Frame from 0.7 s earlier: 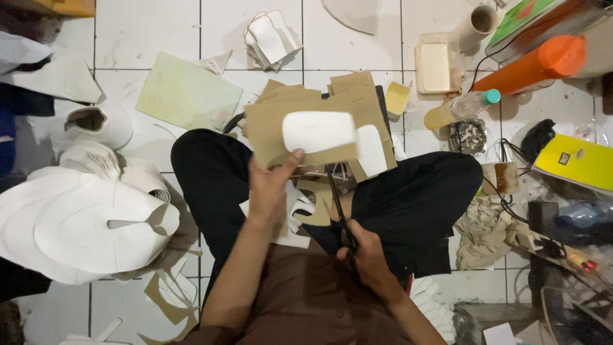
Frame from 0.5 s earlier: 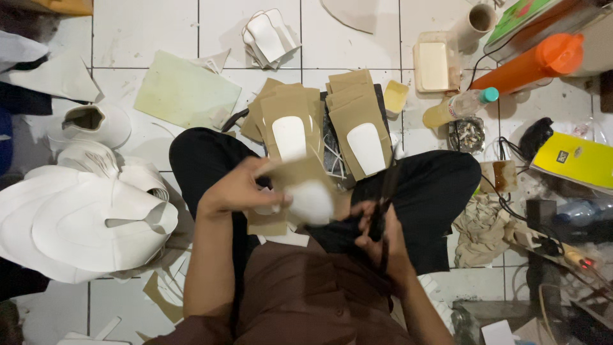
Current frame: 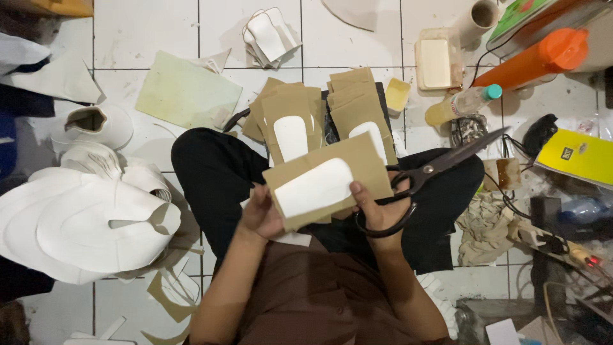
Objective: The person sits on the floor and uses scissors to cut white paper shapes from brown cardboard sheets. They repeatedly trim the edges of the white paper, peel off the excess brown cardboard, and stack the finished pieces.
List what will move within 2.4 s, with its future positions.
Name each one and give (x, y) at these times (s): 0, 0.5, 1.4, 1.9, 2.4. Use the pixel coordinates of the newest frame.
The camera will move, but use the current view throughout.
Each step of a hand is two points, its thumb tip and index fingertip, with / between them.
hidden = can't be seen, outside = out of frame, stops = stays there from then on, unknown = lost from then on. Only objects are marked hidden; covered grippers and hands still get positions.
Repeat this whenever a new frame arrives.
brown cardboard sheet with white paper shape: (326, 182) (282, 112) (310, 133) (313, 136) (337, 181)
large black scissors: (424, 173) (345, 226) (341, 225) (341, 222) (409, 171)
left hand: (269, 181)/(306, 171) (282, 146)/(272, 120) (302, 166)/(305, 149) (297, 168)/(296, 141) (325, 210)/(322, 182)
right hand: (356, 181)/(380, 179) (343, 247)/(332, 225) (342, 263)/(342, 241) (345, 266)/(355, 244) (337, 206)/(360, 176)

